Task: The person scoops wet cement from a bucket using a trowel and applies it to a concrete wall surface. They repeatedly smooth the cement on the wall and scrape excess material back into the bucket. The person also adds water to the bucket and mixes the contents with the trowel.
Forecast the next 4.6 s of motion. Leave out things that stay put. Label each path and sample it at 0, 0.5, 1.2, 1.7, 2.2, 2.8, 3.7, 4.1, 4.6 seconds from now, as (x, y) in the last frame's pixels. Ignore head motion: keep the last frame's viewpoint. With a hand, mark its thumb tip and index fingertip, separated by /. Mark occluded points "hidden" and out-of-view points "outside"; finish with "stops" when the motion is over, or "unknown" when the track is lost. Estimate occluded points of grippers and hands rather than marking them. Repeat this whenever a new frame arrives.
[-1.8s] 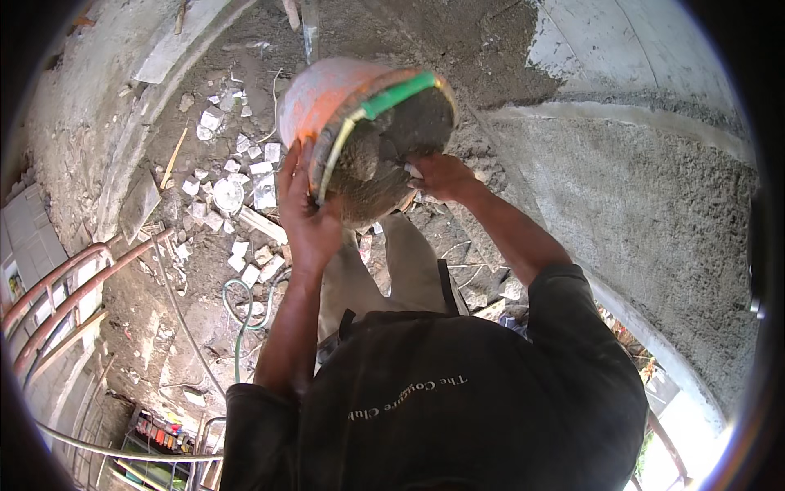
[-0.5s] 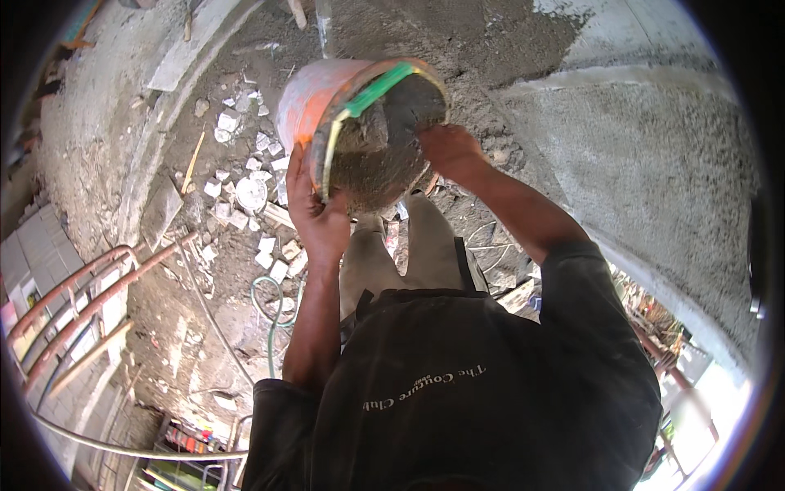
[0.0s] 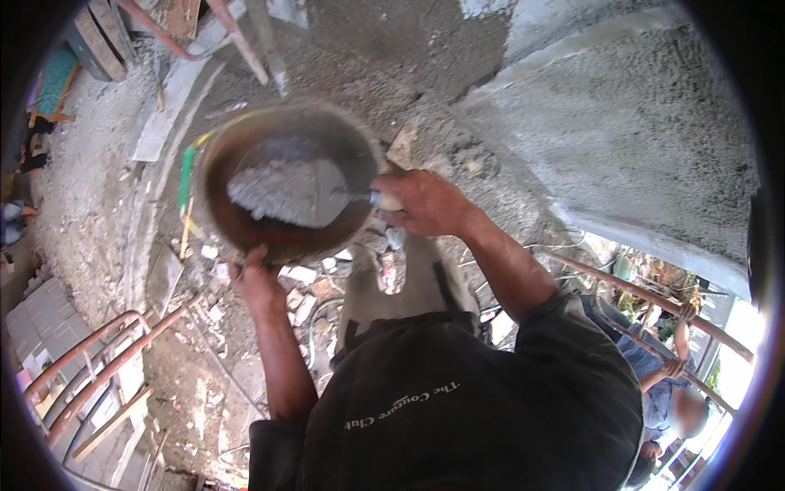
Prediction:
orange bucket with green handle grip: (288, 182) (283, 261) (433, 160) (348, 224) (329, 275) (393, 188) (303, 284) (349, 212) (411, 128)
steel trowel with wooden handle: (321, 194) (553, 13) (427, 178) (430, 175) (494, 6) (390, 155) outside (365, 164) (367, 164)
left hand: (263, 249)/(242, 235) (281, 313)/(259, 302) (389, 210)/(379, 179) (324, 273)/(308, 277) (301, 304)/(302, 317) (353, 234)/(348, 257) (297, 334)/(283, 337) (325, 262)/(312, 268) (360, 204)/(352, 227)
right hand: (385, 219)/(376, 189) (566, 64)/(567, 54) (453, 191)/(445, 175) (509, 179)/(488, 158) (554, 50)/(551, 32) (429, 179)/(417, 161) outside (421, 158)/(414, 146) (419, 184)/(411, 163)

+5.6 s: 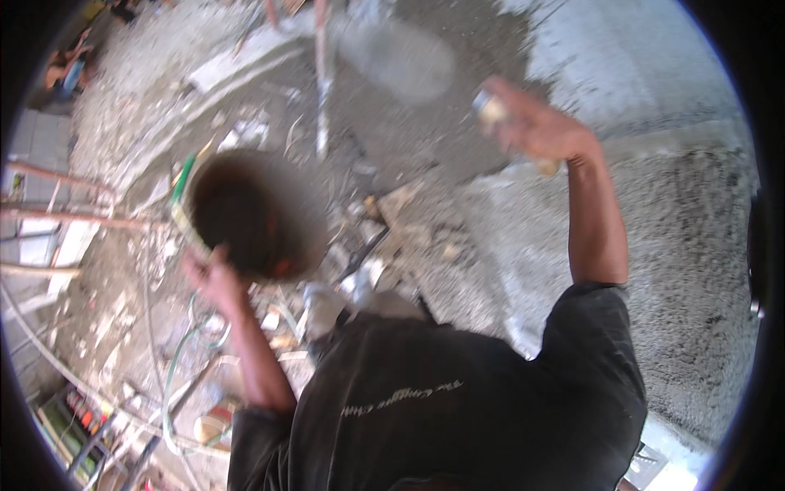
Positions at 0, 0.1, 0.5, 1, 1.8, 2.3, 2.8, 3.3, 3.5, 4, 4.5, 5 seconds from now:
orange bucket with green handle grip: (254, 215) (280, 197) (329, 161) (335, 142) (321, 121) (314, 130) (315, 146) (273, 194) (249, 212) (293, 203) (368, 155) (276, 174)
steel trowel with wooden handle: (415, 68) (343, 183) (312, 191) (328, 154) (354, 102) (380, 138) (339, 184) (319, 212) (493, 207) (385, 178) (374, 182) (311, 175)
left hand: (224, 246)/(200, 243) (237, 233)/(217, 226) (268, 191)/(246, 185) (273, 156)/(257, 137) (263, 130)/(249, 126) (279, 151)/(260, 155) (258, 165)/(238, 167) (225, 223)/(209, 227) (210, 245)/(195, 252) (259, 223)/(238, 205) (303, 188)/(280, 200) (218, 216)/(202, 228)
right hand: (484, 123)/(490, 112) (402, 213)/(401, 194) (363, 228)/(350, 207) (377, 200)/(364, 183) (358, 183)/(371, 155) (385, 199)/(398, 187) (368, 231)/(375, 203) (398, 252)/(393, 228) (488, 219)/(482, 197) (448, 212)/(444, 191) (391, 221)/(395, 200) (410, 221)/(409, 192)

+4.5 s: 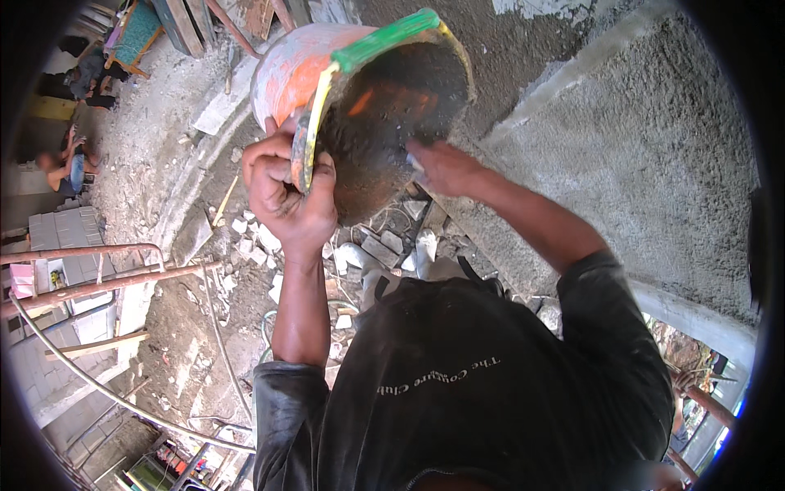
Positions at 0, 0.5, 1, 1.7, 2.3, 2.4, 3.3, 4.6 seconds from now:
orange bucket with green handle grip: (365, 113) (302, 172) (269, 256) (354, 146) (354, 129) (352, 134) (272, 307) (306, 207)
steel trowel with wooden handle: (392, 150) (328, 153) outside (392, 128) (343, 182) (339, 182) (467, 10) (457, 367)
left hand: (321, 158)/(304, 172) (261, 223)/(250, 239) (247, 298)/(242, 313) (318, 188)/(306, 203) (319, 181)/(284, 183) (323, 183)/(291, 184) (256, 342)/(258, 349) (283, 243)/(281, 223)
right hand: (420, 180)/(418, 160) (429, 164)/(420, 140) (623, 39)/(619, 31) (413, 166)/(410, 151) (381, 213)/(369, 175) (375, 215)/(365, 178) (455, 4)/(452, 3) (440, 380)/(441, 388)

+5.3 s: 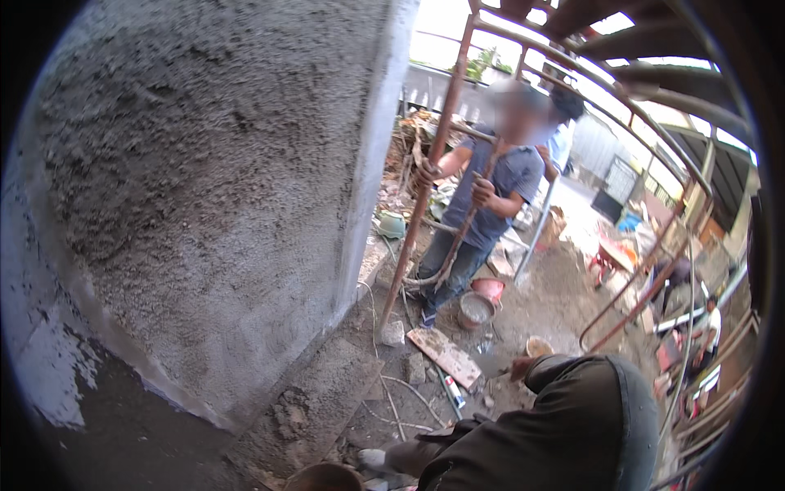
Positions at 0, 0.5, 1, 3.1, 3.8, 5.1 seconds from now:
orange bucket with green handle grip: (324, 479) outside outside (358, 458) (357, 456) (357, 447)
steel trowel with wooden handle: (493, 365) (516, 424) (456, 412) (355, 395) (324, 385) (408, 372)
left hand: outside outside outside (374, 479)/(365, 487) (371, 475)/(362, 478) (364, 468)/(354, 473)
right hand: (491, 392)/(493, 384) (472, 447)/(474, 442) (478, 423)/(478, 415) (373, 397)/(374, 392) (327, 390)/(331, 386) (422, 385)/(426, 379)

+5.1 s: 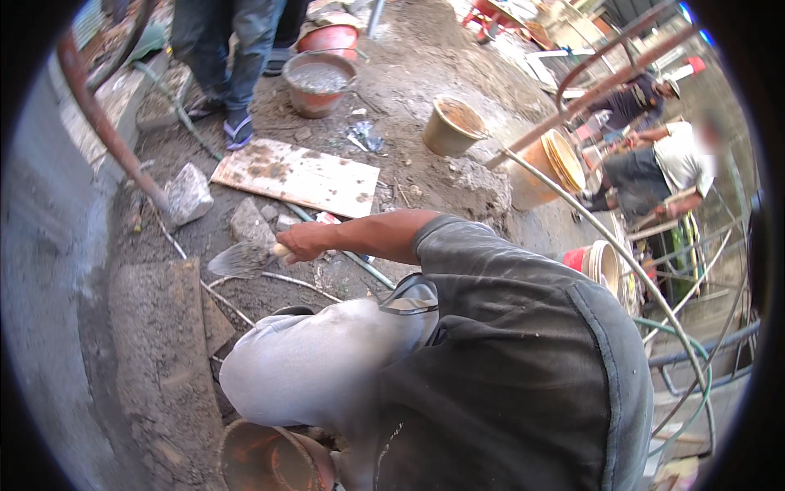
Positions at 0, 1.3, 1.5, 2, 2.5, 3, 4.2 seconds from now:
steel trowel with wooden handle: (245, 259) (206, 296) (182, 263) (168, 291) (139, 293) (150, 376) (143, 327)
right hand: (287, 267)/(287, 247) (245, 289)/(253, 277) (213, 273)/(219, 258) (180, 307)/(183, 294) (143, 309)/(149, 296) (189, 364)/(182, 354) (155, 346)/(155, 329)

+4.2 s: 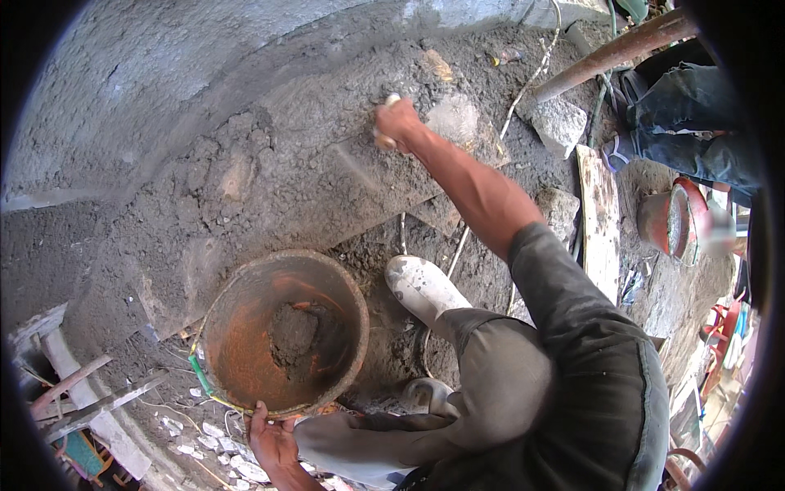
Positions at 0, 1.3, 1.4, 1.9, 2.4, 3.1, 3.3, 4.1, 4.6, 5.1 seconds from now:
steel trowel with wooden handle: (392, 98) (430, 101) (462, 118) (369, 114) (385, 98) (458, 128) (396, 137) (335, 133) (325, 127) (290, 305)
right hand: (375, 121)/(394, 114) (450, 162)/(461, 150) (466, 175)/(477, 171) (360, 135)/(377, 134) (397, 154)/(411, 143) (462, 183)/(472, 174) (396, 185)/(408, 173) (339, 160)/(348, 147) (363, 172)/(377, 140) (385, 283)/(370, 267)

